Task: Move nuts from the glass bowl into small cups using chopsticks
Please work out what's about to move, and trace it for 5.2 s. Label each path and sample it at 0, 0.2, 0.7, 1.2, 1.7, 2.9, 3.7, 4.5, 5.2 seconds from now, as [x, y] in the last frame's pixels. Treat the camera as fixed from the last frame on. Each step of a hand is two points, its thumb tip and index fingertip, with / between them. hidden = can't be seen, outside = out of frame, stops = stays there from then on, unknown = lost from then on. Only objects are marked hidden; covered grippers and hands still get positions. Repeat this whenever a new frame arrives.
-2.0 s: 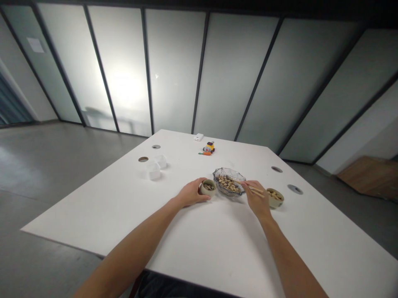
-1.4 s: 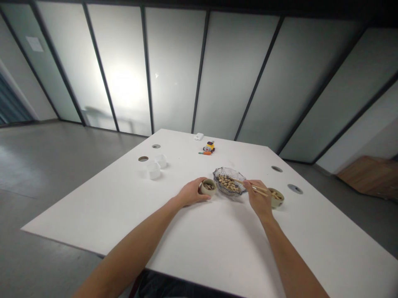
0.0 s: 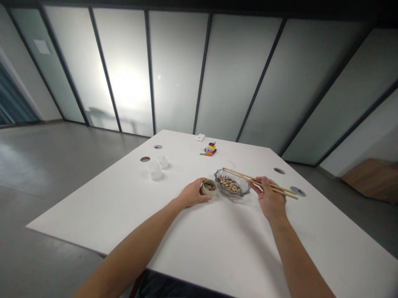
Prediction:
pair of wooden chopsticks: [259, 183] [251, 186] [255, 186] [245, 187] [243, 187] [258, 187] [256, 189] [256, 185] [252, 188]
right hand: [264, 178]/[258, 182] [256, 179]/[251, 184] [254, 180]/[251, 183] [240, 183]/[237, 184] [236, 182]/[234, 184] [257, 180]/[253, 185] [249, 182]/[246, 186] [259, 177]/[253, 182] [250, 181]/[246, 186]

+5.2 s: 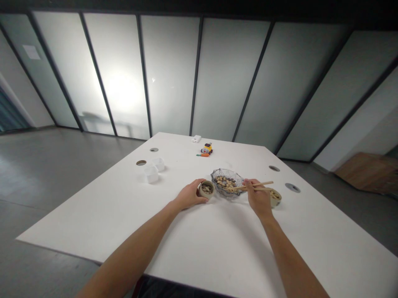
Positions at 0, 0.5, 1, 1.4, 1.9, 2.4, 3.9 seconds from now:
right hand: [245, 180]/[242, 185] [245, 180]/[242, 185] [237, 184]/[234, 187] [246, 179]/[244, 183] [250, 177]/[245, 182] [240, 182]/[238, 187] [243, 178]/[238, 184]

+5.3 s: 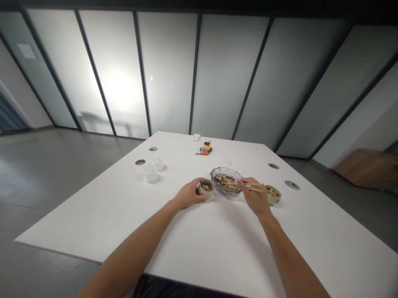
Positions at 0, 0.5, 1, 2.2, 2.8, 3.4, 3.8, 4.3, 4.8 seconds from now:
right hand: [239, 180]/[236, 183] [239, 181]/[237, 184] [235, 183]/[233, 186] [235, 183]/[234, 186] [245, 176]/[241, 180] [240, 180]/[240, 184] [240, 181]/[238, 186] [244, 178]/[243, 181] [249, 175]/[246, 180]

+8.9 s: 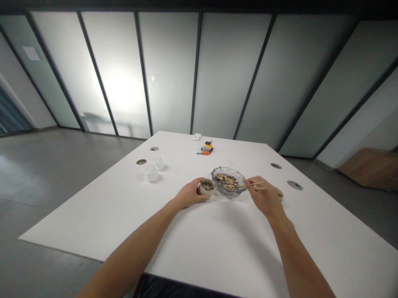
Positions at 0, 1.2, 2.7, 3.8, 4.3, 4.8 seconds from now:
pair of wooden chopsticks: [250, 186] [253, 184] [254, 183] [250, 181] [259, 184] [255, 185]
right hand: [245, 181]/[245, 186] [248, 179]/[247, 185] [248, 177]/[247, 179] [247, 174]/[244, 178] [255, 177]/[254, 183] [248, 181]/[248, 185]

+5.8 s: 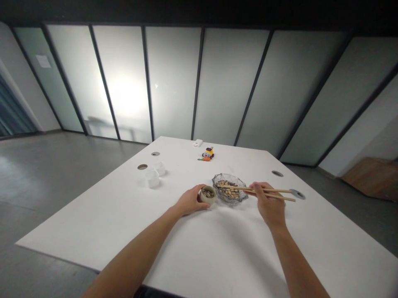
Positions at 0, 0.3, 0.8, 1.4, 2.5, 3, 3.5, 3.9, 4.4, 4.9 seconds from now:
right hand: [253, 183]/[250, 188] [254, 184]/[251, 190] [246, 187]/[245, 193] [254, 184]/[250, 189] [245, 189]/[245, 194] [253, 183]/[252, 188] [252, 186]/[250, 192] [244, 189]/[243, 195] [241, 191]/[240, 195] [246, 187]/[244, 191]

